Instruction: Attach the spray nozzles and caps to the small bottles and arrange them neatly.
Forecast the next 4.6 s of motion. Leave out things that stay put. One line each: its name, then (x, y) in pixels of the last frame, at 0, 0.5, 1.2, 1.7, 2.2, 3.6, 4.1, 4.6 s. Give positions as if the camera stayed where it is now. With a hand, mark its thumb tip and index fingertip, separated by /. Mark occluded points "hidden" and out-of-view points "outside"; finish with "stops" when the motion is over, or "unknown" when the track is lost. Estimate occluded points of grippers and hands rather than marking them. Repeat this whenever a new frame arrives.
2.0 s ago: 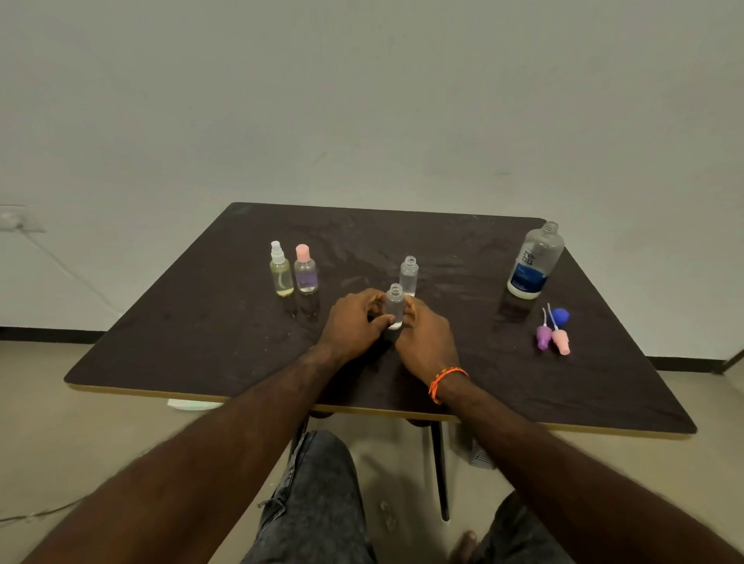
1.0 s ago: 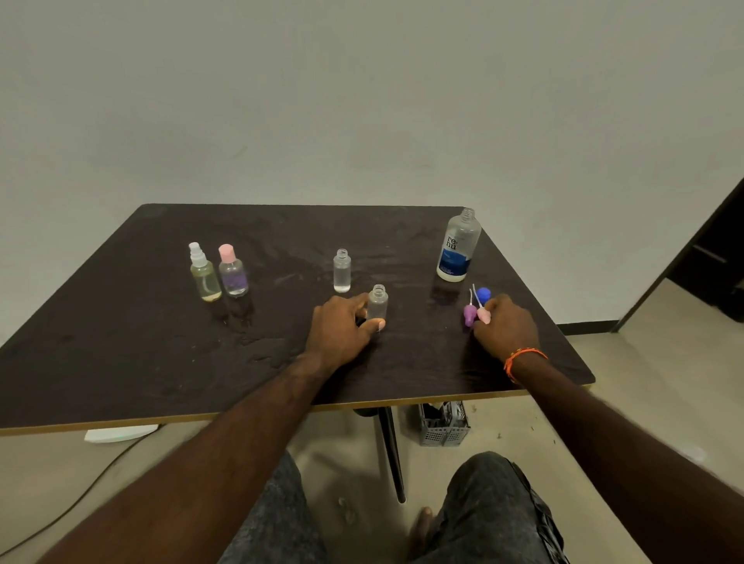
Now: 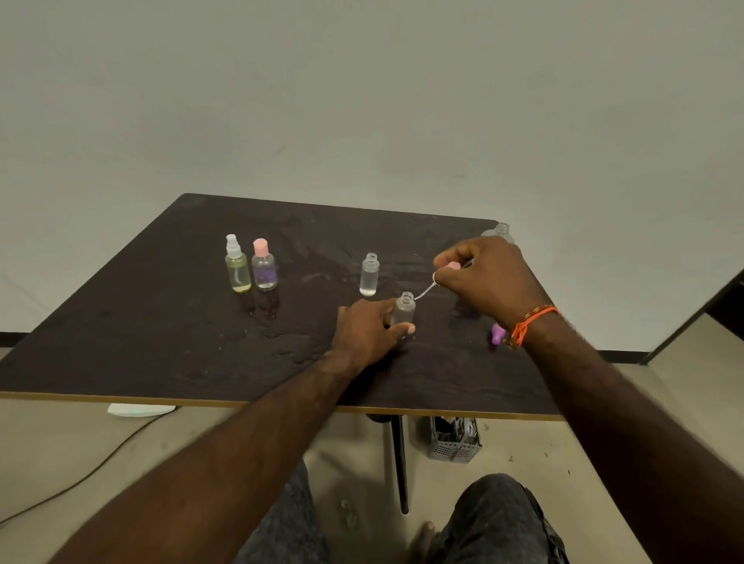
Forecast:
small clear bottle: (403, 314) (404, 313) (402, 315) (402, 317) (402, 318) (401, 317) (376, 313) (299, 282)
pink spray nozzle: (451, 267) (431, 257) (410, 285) (409, 287) (408, 291) (409, 289) (379, 291) (296, 256)
left hand: (412, 323)/(405, 306) (411, 325)/(403, 307) (409, 325)/(397, 319) (409, 325)/(397, 317) (410, 327)/(395, 325) (407, 326)/(397, 312) (377, 328)/(370, 324) (294, 316)/(299, 286)
right hand: (443, 270)/(439, 267) (422, 260)/(419, 266) (389, 289)/(413, 296) (393, 295)/(414, 269) (395, 301)/(409, 267) (399, 295)/(409, 266) (379, 319)/(378, 297) (301, 285)/(299, 281)

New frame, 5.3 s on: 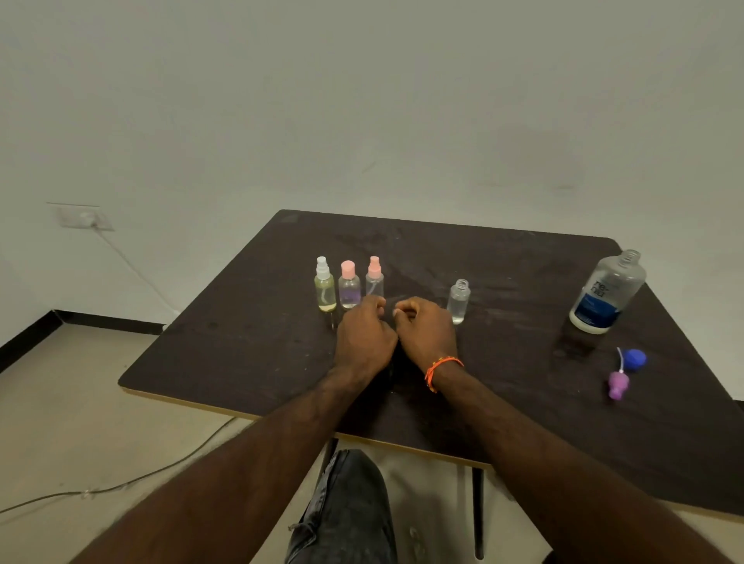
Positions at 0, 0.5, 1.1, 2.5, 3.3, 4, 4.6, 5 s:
small clear bottle: (458, 301) (458, 302) (468, 338) (470, 343) stops
purple spray nozzle: (617, 384) (617, 384) (617, 384) (522, 310) (480, 316) stops
left hand: (381, 326)/(386, 306) (454, 315)/(441, 283) (471, 350)/(471, 331) (474, 357)/(468, 352) (481, 350)/(470, 344) (480, 356)/(470, 352) (481, 358)/(471, 357) (478, 358)/(463, 360)
right hand: (404, 315)/(399, 317) (484, 327)/(480, 296) (485, 352)/(468, 330) (519, 308)/(502, 292) (471, 325)/(472, 301) (465, 340)/(489, 288) (475, 330)/(492, 291) (479, 330)/(494, 296)

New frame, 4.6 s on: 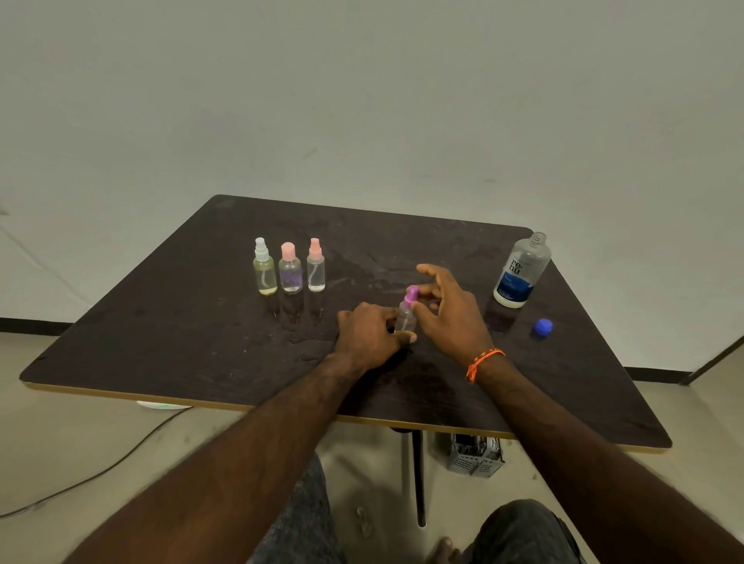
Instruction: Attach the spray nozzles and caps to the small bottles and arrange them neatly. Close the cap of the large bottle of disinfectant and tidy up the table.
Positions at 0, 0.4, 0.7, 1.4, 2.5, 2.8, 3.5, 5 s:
small clear bottle: (406, 321) (405, 319) (405, 321) (405, 322) (338, 271) stops
purple spray nozzle: (412, 295) (411, 295) (412, 295) (412, 297) (338, 246) stops
left hand: (415, 331)/(406, 331) (413, 331)/(399, 334) (413, 331)/(398, 333) (417, 338)/(408, 320) (356, 315)/(348, 288) (368, 317)/(365, 284) (432, 327)/(415, 293) (512, 279)/(504, 235)
right hand: (408, 303)/(423, 268) (412, 303)/(425, 273) (417, 307)/(424, 274) (416, 318)/(419, 313) (353, 287)/(342, 273) (396, 302)/(384, 282) (448, 331)/(445, 308) (527, 285)/(530, 256)

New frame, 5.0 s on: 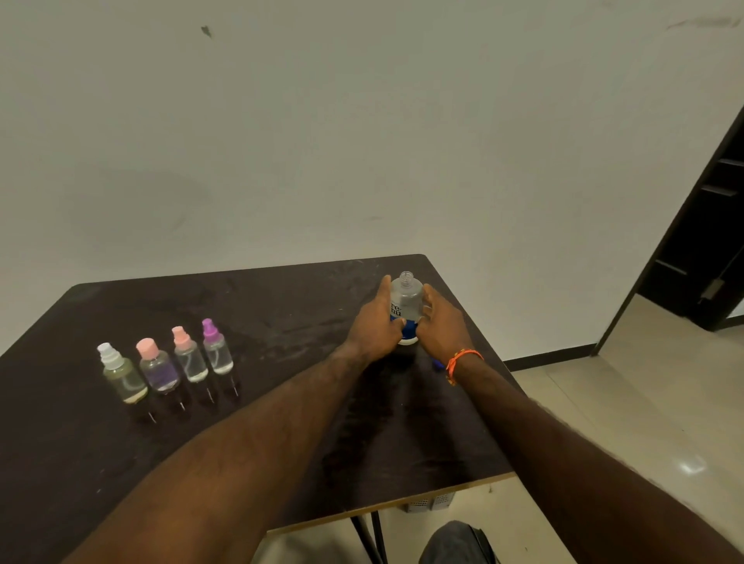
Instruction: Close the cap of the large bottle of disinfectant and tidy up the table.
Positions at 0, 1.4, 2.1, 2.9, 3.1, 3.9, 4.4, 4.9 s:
blue bottle cap: (438, 365) (438, 365) (423, 357) (295, 336) stops
large clear bottle with blue label: (406, 308) (304, 379) stops
left hand: (400, 321)/(385, 277) (331, 391)/(291, 346) (322, 393)/(288, 345) (312, 381)/(291, 349) (313, 381)/(291, 348) (315, 385)/(290, 340) (315, 386)/(294, 349) (315, 389)/(294, 346)
right hand: (413, 326)/(410, 296) (398, 366)/(392, 353) (416, 363)/(421, 351) (299, 336)/(293, 320) (289, 342)/(293, 328) (268, 342)/(294, 326) (290, 346)/(281, 318) (283, 346)/(293, 321)

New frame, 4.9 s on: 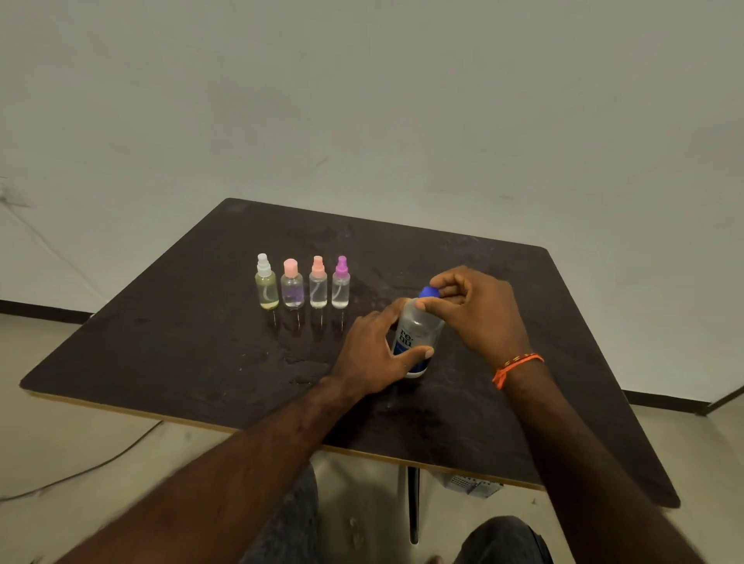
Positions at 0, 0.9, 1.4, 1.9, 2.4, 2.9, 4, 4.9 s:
blue bottle cap: (429, 294) (429, 294) (429, 294) (428, 295) (440, 295) (523, 302) stops
large clear bottle with blue label: (416, 336) (416, 337) (416, 336) (415, 337) (427, 335) (500, 340) stops
left hand: (433, 348)/(419, 303) (429, 349)/(416, 303) (428, 351)/(415, 304) (426, 352)/(411, 307) (434, 350)/(427, 304) (507, 360)/(506, 312) (285, 307)/(236, 271) (294, 294)/(297, 272)
right hand: (420, 301)/(432, 280) (416, 302)/(430, 274) (416, 300)/(434, 279) (403, 305)/(429, 269) (427, 348)/(434, 311) (499, 352)/(511, 321) (331, 312)/(367, 267) (317, 286)/(327, 268)

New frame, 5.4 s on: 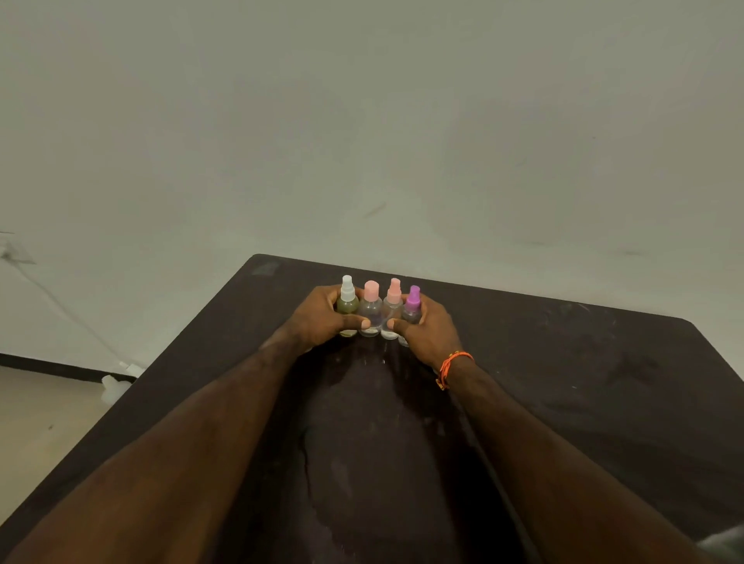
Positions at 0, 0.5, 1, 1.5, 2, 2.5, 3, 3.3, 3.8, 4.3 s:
small clear bottle: (392, 317) (393, 295) stops
small clear bottle: (409, 321) (410, 297) stops
pink spray nozzle: (394, 288) (395, 269) stops
purple spray nozzle: (414, 297) (414, 275) stops
blue bottle cap: outside outside outside outside outside outside outside outside outside (704, 288)
large clear bottle with blue label: (725, 545) (725, 545) (725, 545) (725, 545) (725, 545) (725, 545) outside outside (688, 327) (657, 330)
yellowish spray bottle with white nozzle: (348, 308) (352, 284) stops
small purple-label bottle with pink cap: (371, 310) (373, 288) stops
left hand: (366, 328)/(367, 306) (370, 309)/(372, 281) (377, 359)/(354, 315) (455, 550)/(401, 439) outside/(566, 480) outside/(733, 503) outside outside (713, 330)/(703, 291) (648, 359)/(647, 302)
right hand: (389, 324)/(397, 308) (390, 306)/(400, 286) (420, 361)/(445, 313) (491, 540)/(495, 450) outside outside outside outside (710, 356)/(733, 315) (674, 362)/(689, 332)

